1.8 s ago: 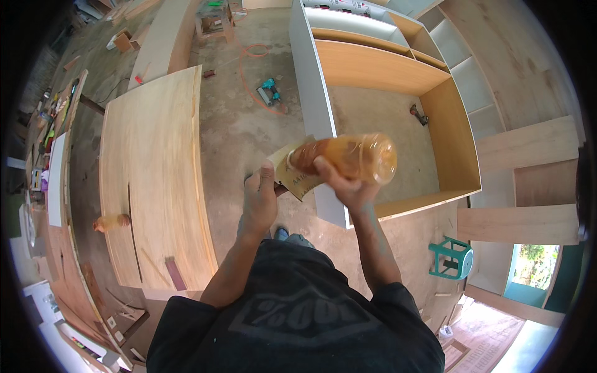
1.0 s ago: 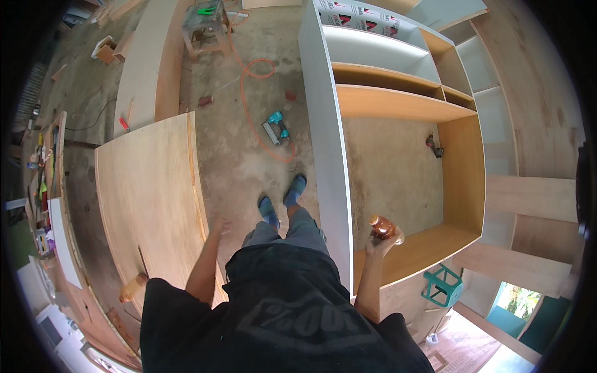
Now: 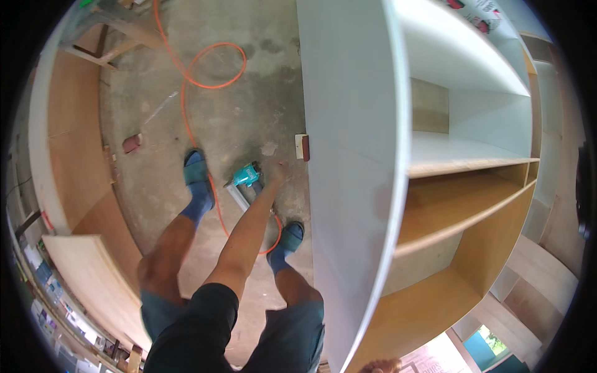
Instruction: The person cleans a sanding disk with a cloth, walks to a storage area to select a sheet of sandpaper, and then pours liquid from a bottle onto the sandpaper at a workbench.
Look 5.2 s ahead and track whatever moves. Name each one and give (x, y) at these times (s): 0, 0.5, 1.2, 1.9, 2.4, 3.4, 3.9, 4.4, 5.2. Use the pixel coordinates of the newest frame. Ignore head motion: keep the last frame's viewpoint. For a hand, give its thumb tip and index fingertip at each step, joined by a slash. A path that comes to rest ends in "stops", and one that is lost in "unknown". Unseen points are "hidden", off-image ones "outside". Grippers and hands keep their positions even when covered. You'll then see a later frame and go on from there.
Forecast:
yellowish glue scraper with brown grip: (302, 147) (274, 139) hidden hidden hidden hidden hidden hidden hidden
right hand: (402, 365)/(393, 360) outside (465, 310)/(427, 293) unknown

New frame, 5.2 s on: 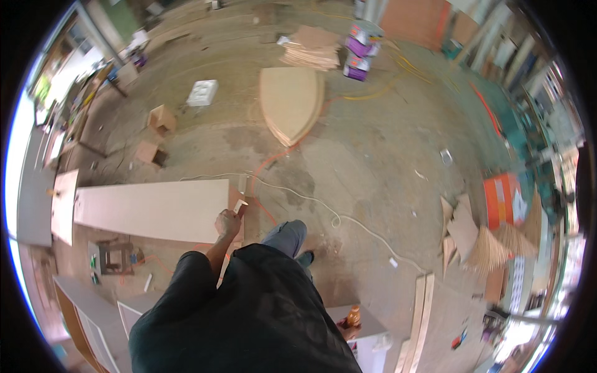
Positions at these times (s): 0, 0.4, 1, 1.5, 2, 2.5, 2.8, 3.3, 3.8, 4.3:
plastic bottle of amber glue: (354, 317) (365, 267) (290, 82) (272, 68) (196, 38) (191, 51) (179, 57) (134, 59) (99, 71) (83, 83)
yellowish glue scraper with brown grip: (241, 207) (220, 177) (220, 61) (165, 76) (146, 101) (116, 82) (105, 83) (86, 105) (67, 122) (71, 127)
left hand: (235, 215)/(234, 219) (216, 192)/(217, 189) (204, 77)/(209, 65) (164, 81)/(164, 79) (147, 101)/(148, 102) (117, 82)/(117, 82) (106, 83)/(106, 83) (86, 104)/(86, 105) (68, 122)/(67, 122) (74, 120)/(75, 121)
right hand: (363, 325)/(355, 320) (377, 266)/(372, 269) (300, 73)/(291, 76) (277, 63)/(271, 68) (195, 34)/(199, 36) (187, 54)/(195, 50) (172, 63)/(178, 61) (131, 61)/(135, 59) (97, 72)/(100, 71) (83, 84)/(84, 83)

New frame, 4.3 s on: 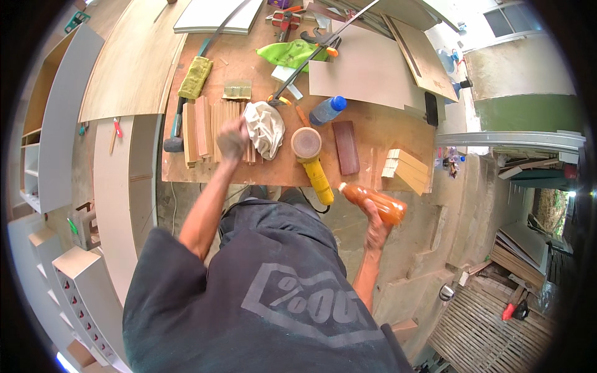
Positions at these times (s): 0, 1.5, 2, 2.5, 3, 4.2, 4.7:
plastic bottle of amber glue: (375, 202) (350, 131) (338, 120) (346, 146) (327, 134) (346, 144) (348, 167)
left hand: (245, 121)/(244, 125) (295, 144)/(299, 138) (295, 143)/(301, 138) (295, 142)/(300, 138) (295, 145)/(297, 152) (296, 150)/(296, 154) (293, 147)/(291, 155)
right hand: (370, 201)/(377, 196) (336, 129)/(344, 124) (326, 122)/(337, 117) (332, 146)/(343, 140) (315, 134)/(326, 129) (329, 145)/(341, 141) (335, 165)/(346, 161)

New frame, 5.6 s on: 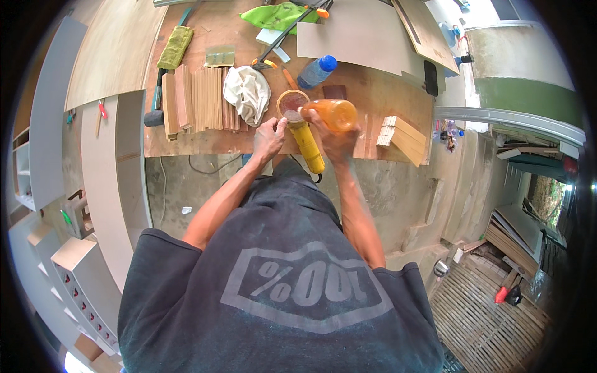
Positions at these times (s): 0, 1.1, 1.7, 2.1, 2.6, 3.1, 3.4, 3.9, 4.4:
plastic bottle of amber glue: (330, 115) (334, 101) (323, 115) (312, 104) (322, 112) (327, 116) (315, 129) (306, 138) (303, 139)
left hand: (285, 120)/(279, 131) (285, 119)/(280, 127) (286, 120)/(280, 128) (285, 119)/(280, 127) (286, 120)/(279, 129) (271, 94)/(276, 97) (271, 85)/(277, 90) (263, 86)/(271, 90) (262, 86)/(272, 91)
right hand: (314, 114)/(326, 110) (318, 98)/(329, 94) (307, 114)/(321, 109) (297, 105)/(309, 101) (304, 114)/(318, 108) (307, 115)/(322, 108) (300, 126)/(313, 115) (297, 135)/(304, 122) (295, 138)/(302, 121)

